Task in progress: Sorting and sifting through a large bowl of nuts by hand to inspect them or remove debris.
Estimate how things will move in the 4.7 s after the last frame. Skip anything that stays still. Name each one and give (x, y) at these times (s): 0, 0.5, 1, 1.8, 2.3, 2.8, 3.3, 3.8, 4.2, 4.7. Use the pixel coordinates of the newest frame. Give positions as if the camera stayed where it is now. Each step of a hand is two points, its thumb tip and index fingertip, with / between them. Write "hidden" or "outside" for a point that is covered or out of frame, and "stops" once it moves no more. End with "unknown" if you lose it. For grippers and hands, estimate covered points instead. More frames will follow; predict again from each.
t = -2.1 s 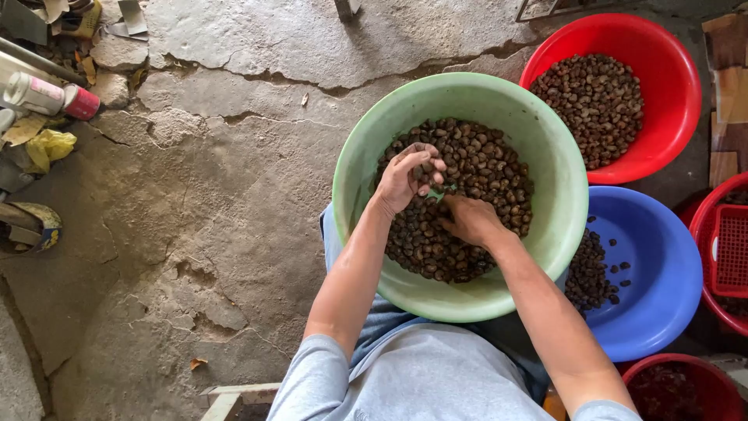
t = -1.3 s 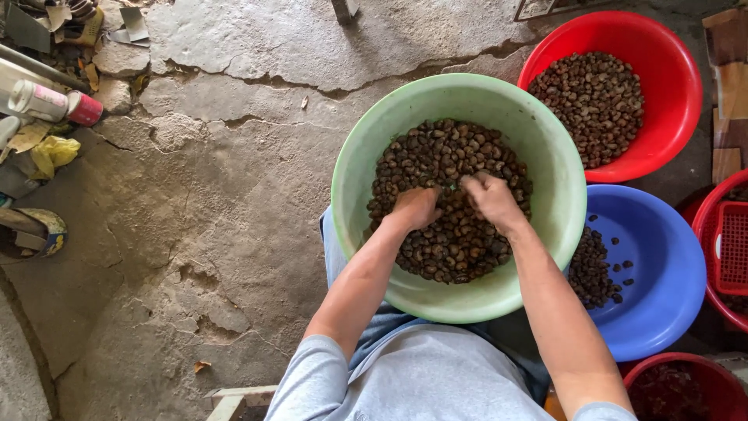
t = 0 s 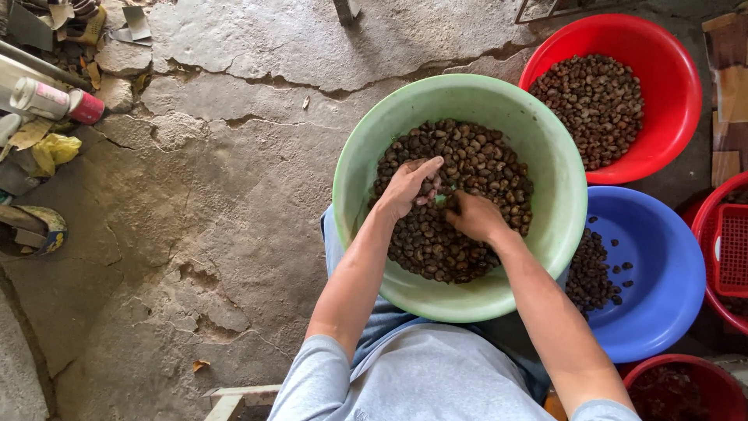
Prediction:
handful of brown nuts: hidden hidden (482, 204) hidden hidden hidden (449, 216) (464, 208) (472, 196) (639, 221)
left hand: (438, 157)/(433, 177) (443, 207)/(442, 199) (448, 221)/(445, 211) (438, 220)/(437, 211) (436, 221)/(435, 213) (437, 227)/(429, 226) (439, 223)/(433, 220) (466, 195)/(463, 184) (459, 173)/(466, 163) (453, 214)/(461, 203)
right hand: (447, 213)/(458, 201) (454, 229)/(456, 203) (477, 176)/(478, 190) (457, 222)/(463, 200) (450, 233)/(451, 206) (448, 234)/(451, 208) (448, 229)/(458, 210) (473, 169)/(451, 193) (482, 164)/(473, 179) (664, 193)/(648, 201)

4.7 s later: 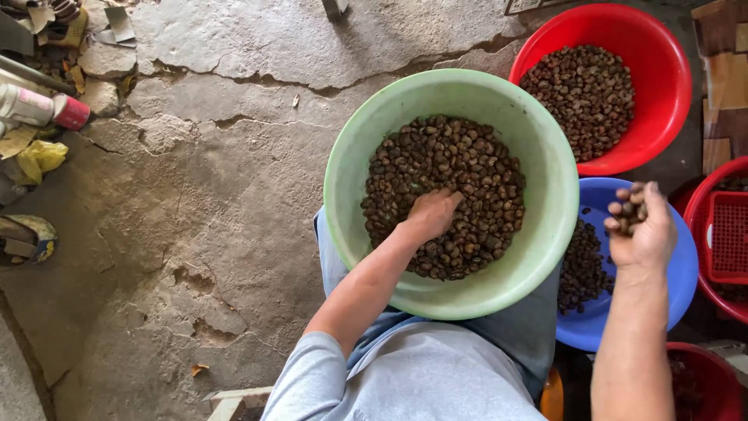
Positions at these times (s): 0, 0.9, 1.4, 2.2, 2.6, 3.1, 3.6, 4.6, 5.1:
handful of brown nuts: hidden hidden hidden (495, 171) (482, 183) hidden hidden hidden hidden
left hand: (447, 210)/(455, 199) (431, 159)/(439, 167) (439, 160)/(439, 176) (441, 202)/(438, 187) (443, 203)/(439, 187) (444, 210)/(443, 187) (439, 170)/(443, 173) (437, 187)/(432, 176) (436, 205)/(434, 196)
right hand: (655, 183)/(639, 191) (465, 188)/(469, 172) (459, 200)/(464, 182) (507, 150)/(494, 156) (476, 169)/(472, 173) (482, 174)/(478, 170) (460, 205)/(470, 184) (455, 208)/(471, 197) (462, 203)/(474, 188)

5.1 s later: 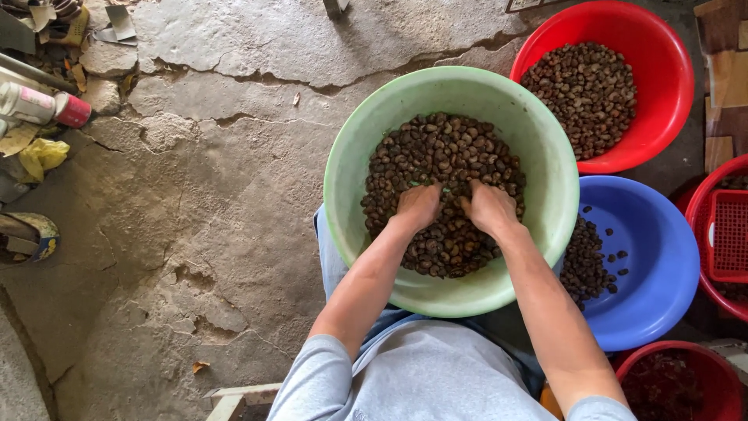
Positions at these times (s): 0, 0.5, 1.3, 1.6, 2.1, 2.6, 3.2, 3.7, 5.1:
handful of brown nuts: hidden (470, 191) (484, 186) (489, 184) hidden hidden hidden (486, 176) hidden
left hand: (438, 204)/(436, 194) (434, 203)/(431, 194) (438, 162)/(444, 168) (433, 173)/(427, 166) (434, 195)/(427, 178) (439, 165)/(446, 185) (428, 184)/(421, 167) (425, 190)/(426, 182) (434, 160)/(421, 152)
right hand: (464, 202)/(475, 187) (466, 177)/(458, 182) (460, 188)/(470, 186) (490, 153)/(484, 167) (477, 167)/(473, 166) (487, 163)/(485, 166) (467, 190)/(473, 177) (489, 155)/(478, 153) (457, 151)/(459, 156)

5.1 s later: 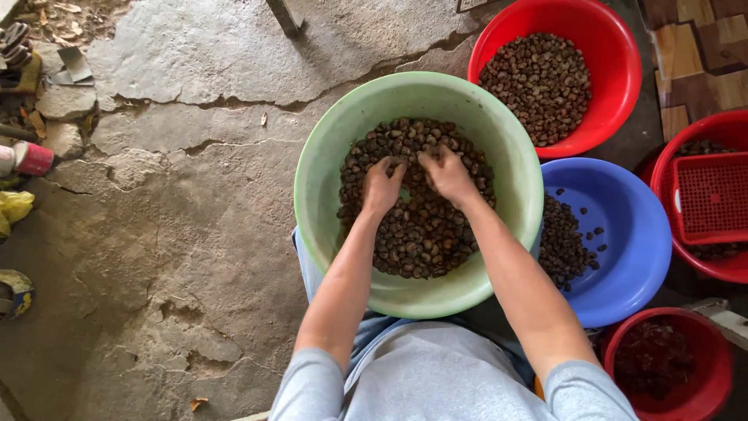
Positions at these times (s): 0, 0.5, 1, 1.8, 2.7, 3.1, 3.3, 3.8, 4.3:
handful of brown nuts: hidden (453, 183) (448, 190) (462, 181) (546, 244) hidden hidden hidden hidden
left hand: (402, 165)/(389, 158) (402, 175)/(392, 163) (404, 181)/(396, 164) (396, 168)/(391, 150) (422, 178)/(423, 170) (404, 163)/(399, 158) (393, 152)/(388, 150) (393, 163)/(390, 154) (401, 163)/(390, 159)
right hand: (422, 155)/(425, 159) (451, 153)/(445, 168) (441, 164)/(440, 174) (471, 158)/(456, 168) (563, 241)/(585, 233) (496, 164)/(495, 157) (441, 174)/(437, 165) (430, 185)/(428, 169) (445, 157)/(443, 159)

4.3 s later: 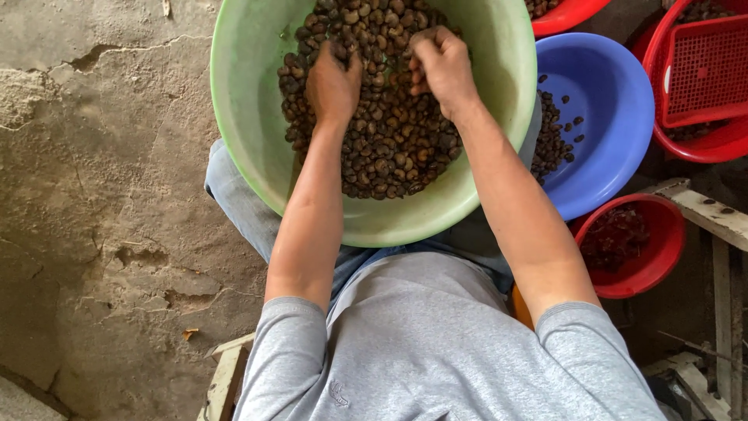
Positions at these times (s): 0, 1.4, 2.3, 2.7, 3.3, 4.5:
handful of brown nuts: hidden hidden (411, 48) (407, 56) (401, 67) (417, 62)
left hand: (354, 56)/(339, 49) (341, 57)/(325, 41) (325, 80)/(301, 57) (318, 51)/(321, 52) (328, 64)/(305, 54) (342, 68)/(325, 49)
right hand: (414, 43)/(412, 46) (365, 85)/(376, 52) (424, 14)/(408, 29) (363, 88)/(370, 78) (400, 40)/(391, 43) (419, 21)/(411, 44)

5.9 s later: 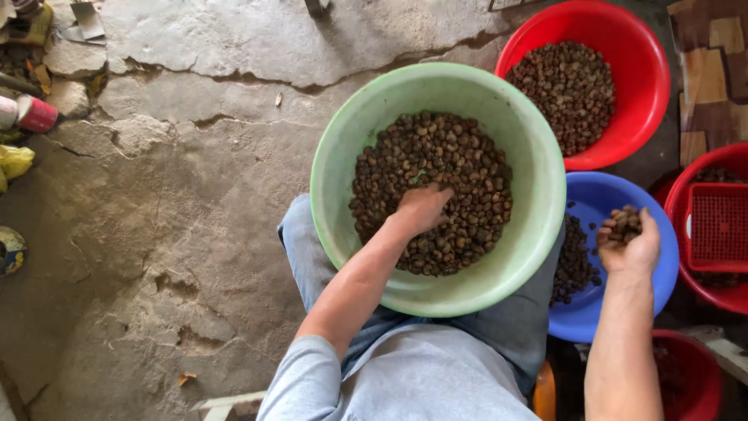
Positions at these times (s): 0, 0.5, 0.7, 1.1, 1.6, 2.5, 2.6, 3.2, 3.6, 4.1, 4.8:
left hand: (440, 219)/(443, 197) (430, 184)/(435, 174) (424, 161)/(422, 171) (427, 202)/(444, 185) (442, 166)/(442, 181) (442, 189)/(446, 182) (439, 175)/(445, 167) (422, 202)/(420, 193) (433, 188)/(433, 186) (427, 167)/(422, 160) (426, 188)/(420, 176)
right hand: (646, 209)/(632, 209) (585, 220)/(606, 209) (569, 192)/(575, 181) (478, 206)/(471, 192) (472, 212)/(467, 198) (480, 173)/(484, 181) (460, 195)/(473, 182) (490, 164)/(482, 168) (455, 192)/(469, 193) (454, 206)/(463, 211) (452, 197)/(451, 178)

